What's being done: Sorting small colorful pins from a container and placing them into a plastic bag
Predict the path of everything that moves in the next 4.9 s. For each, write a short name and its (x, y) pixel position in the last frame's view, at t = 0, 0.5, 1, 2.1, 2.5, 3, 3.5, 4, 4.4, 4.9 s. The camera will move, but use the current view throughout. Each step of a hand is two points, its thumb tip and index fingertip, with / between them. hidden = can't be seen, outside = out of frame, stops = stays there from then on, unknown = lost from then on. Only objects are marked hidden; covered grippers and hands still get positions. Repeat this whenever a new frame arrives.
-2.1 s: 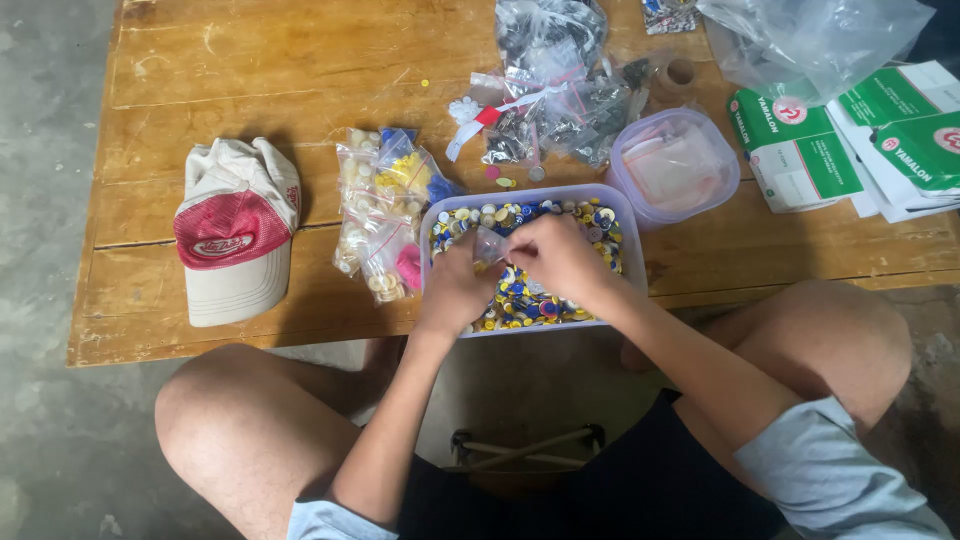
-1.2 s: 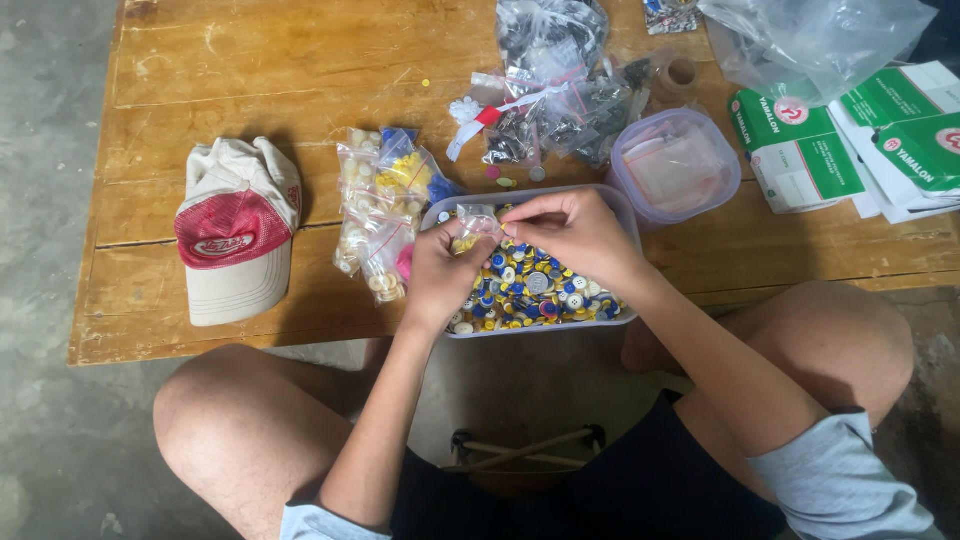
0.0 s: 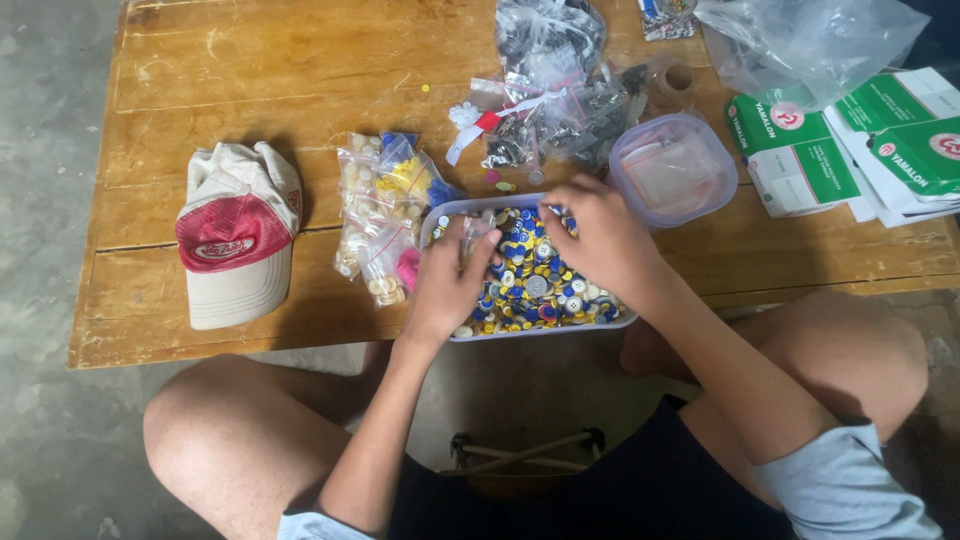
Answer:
small clear zip bag of yellow buttons: (475, 235) (477, 242) (458, 233) (454, 240) (469, 244) (473, 245) (450, 228) stops
left hand: (497, 231)/(495, 238) (488, 234)/(492, 261) (473, 217)/(484, 238) (471, 240)/(455, 202) (493, 252)/(473, 238) (491, 235)/(487, 249) (459, 213)/(454, 214) (456, 212)/(458, 216) (467, 220)/(449, 229) (459, 213)/(455, 212)
right hand: (540, 212)/(543, 204) (500, 261)/(522, 273) (532, 238)/(515, 238) (537, 231)/(508, 234) (548, 285)/(554, 268) (486, 306)/(510, 256) (535, 243)/(519, 219) (511, 310)/(483, 284) (564, 276)/(552, 266) (537, 286)/(530, 282)

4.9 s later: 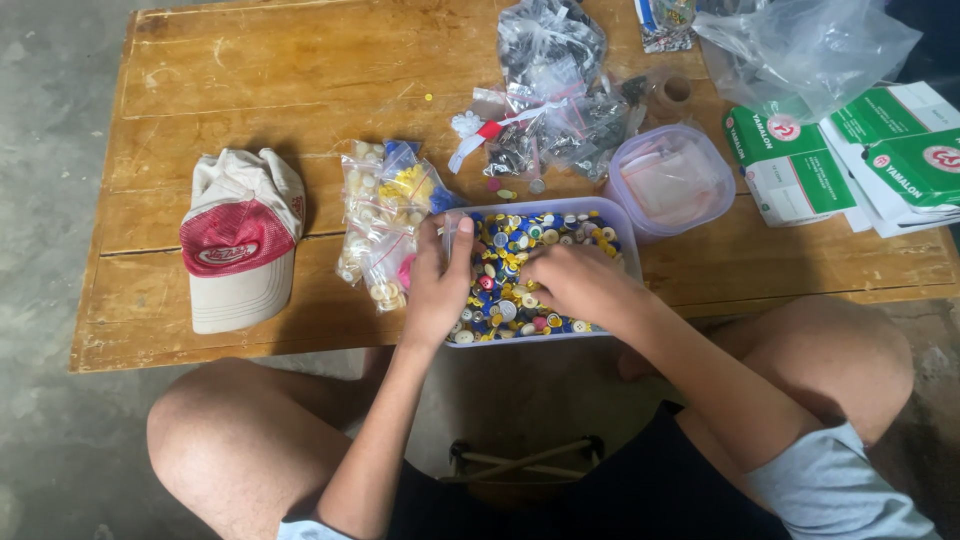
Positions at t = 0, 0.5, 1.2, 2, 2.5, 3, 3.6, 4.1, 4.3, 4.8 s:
small clear zip bag of yellow buttons: (449, 235) (467, 242) (491, 260) (483, 251) (459, 251) (459, 250) (473, 245) (476, 247) stops
left hand: (461, 220)/(457, 219) (484, 230)/(479, 229) (516, 268)/(511, 240) (505, 245)/(499, 225) (457, 215)/(461, 226) (474, 230)/(476, 224) (496, 243)/(472, 226) (504, 252)/(476, 226) (504, 252)/(477, 224) (506, 255)/(489, 229)
right hand: (537, 293)/(531, 288) (532, 275)/(522, 276) (523, 242)/(509, 224) (541, 228)/(525, 224) (571, 268)/(569, 266) (575, 265)/(576, 262) (566, 269)/(567, 270) (582, 280)/(584, 281) (576, 289)/(583, 283) (561, 250)/(555, 250)

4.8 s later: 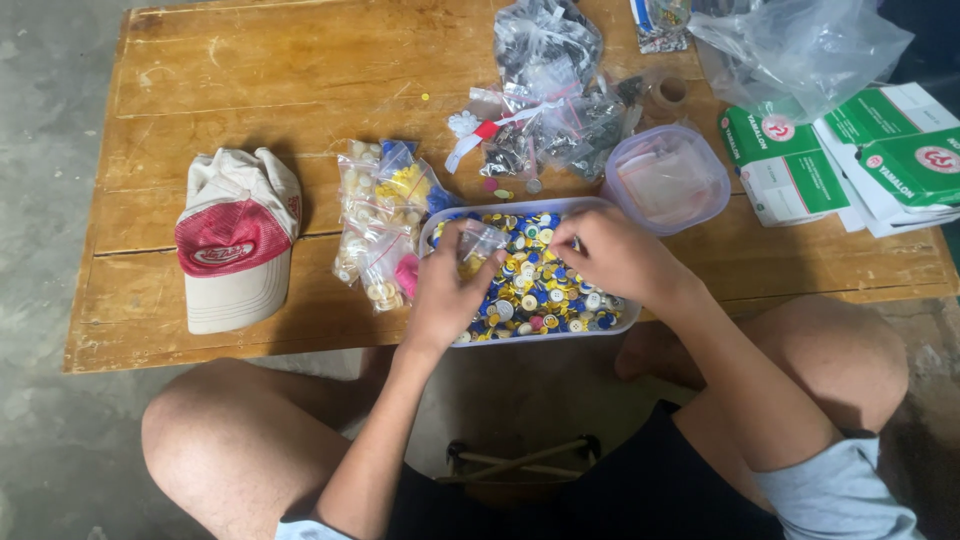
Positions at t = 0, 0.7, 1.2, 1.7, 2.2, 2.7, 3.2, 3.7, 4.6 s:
small clear zip bag of yellow buttons: (478, 247) (498, 248) (473, 241) (473, 244) (465, 239) (476, 240) (484, 248) (495, 248) (504, 252)
left hand: (501, 253)/(484, 227) (498, 252)/(503, 232) (498, 244)/(466, 207) (496, 243)/(469, 212) (476, 235)/(470, 223) (491, 239)/(484, 221) (502, 248)/(483, 226) (505, 250)/(503, 243) (520, 267)/(509, 248)
right hand: (556, 248)/(551, 248) (533, 219)/(519, 218) (557, 284)/(545, 278) (545, 276)/(550, 284) (555, 272)/(545, 275) (556, 273)/(555, 274) (550, 266)/(555, 273) (544, 231)/(533, 225) (533, 234)/(527, 224)

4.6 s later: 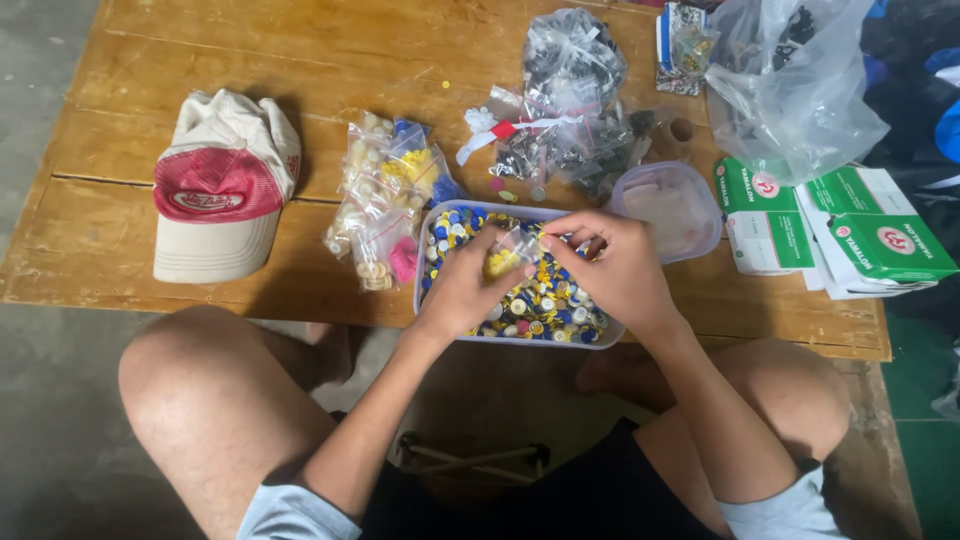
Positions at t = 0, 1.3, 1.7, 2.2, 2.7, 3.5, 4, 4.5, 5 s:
small clear zip bag of yellow buttons: (511, 252) (479, 230) (469, 223) (472, 229) (495, 235) (485, 240) (472, 231) (484, 247) (460, 237)
left hand: (526, 270)/(516, 249) (459, 195)/(486, 194) (453, 189)/(482, 191) (460, 196)/(484, 200) (518, 234)/(506, 223) (476, 208)/(496, 223) (464, 189)/(481, 199) (493, 209)/(484, 203) (470, 193)/(476, 201)
right hand: (546, 239)/(543, 229) (537, 277)/(533, 260) (509, 275)/(500, 264) (512, 267)/(508, 267) (537, 233)/(531, 225) (535, 236)/(530, 221) (514, 260)/(510, 235) (506, 271)/(505, 267) (517, 258)/(506, 245)

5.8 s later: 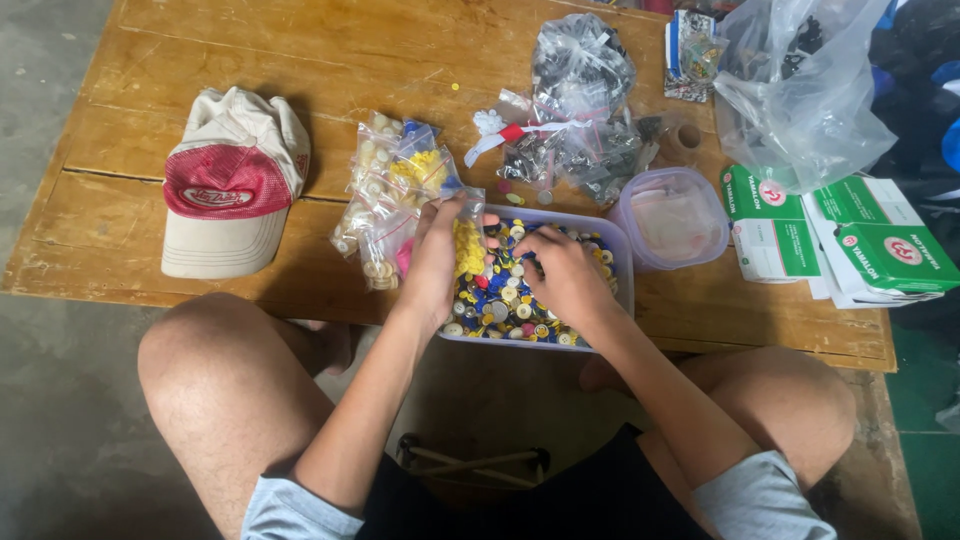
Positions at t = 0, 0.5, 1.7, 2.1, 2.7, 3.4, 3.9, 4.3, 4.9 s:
small clear zip bag of yellow buttons: (470, 234) (473, 239) (477, 240) (470, 229) (491, 235) (481, 233) (502, 248) stops
left hand: (462, 194)/(467, 205) (473, 200)/(480, 209) (468, 201)/(480, 208) (488, 211)/(485, 209) (520, 229)/(513, 217) (511, 232)/(498, 208) (533, 257)/(521, 236) stops
right hand: (528, 262)/(520, 254) (524, 263)/(517, 258) (500, 271)/(497, 256) (510, 263)/(499, 253) (534, 233)/(530, 217) (527, 239)/(522, 221) (546, 223)/(539, 205) (539, 235)/(516, 221) (538, 235)/(512, 228)

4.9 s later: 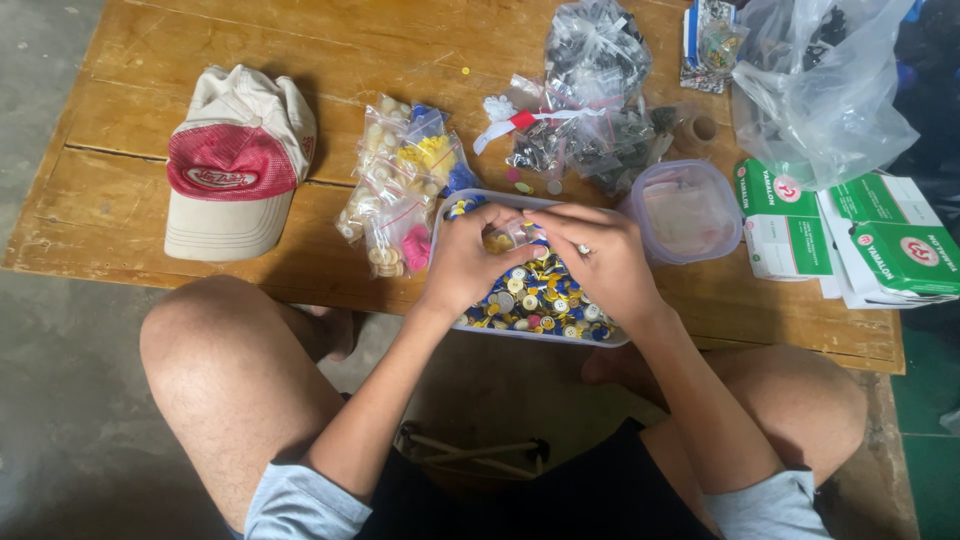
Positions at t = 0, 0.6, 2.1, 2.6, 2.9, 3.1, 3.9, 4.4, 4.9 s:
small clear zip bag of yellow buttons: (504, 235) (505, 235) (465, 205) (471, 205) (500, 240) (502, 233) (495, 214) (508, 226) (514, 242)
left hand: (540, 249)/(526, 221) (541, 239)/(527, 217) (484, 187)/(484, 200) (481, 192)/(486, 209) (512, 234)/(506, 245) (519, 227)/(501, 229) (506, 205)/(500, 212) (523, 222)/(513, 222) (526, 254)/(516, 236)
right hand: (549, 224)/(523, 217) (560, 222)/(530, 207) (539, 264)/(550, 259) (579, 252)/(564, 224) (547, 276)/(547, 269) (537, 257)/(530, 261) (554, 255)/(539, 223) (540, 274)/(532, 265) (534, 283)/(534, 273)

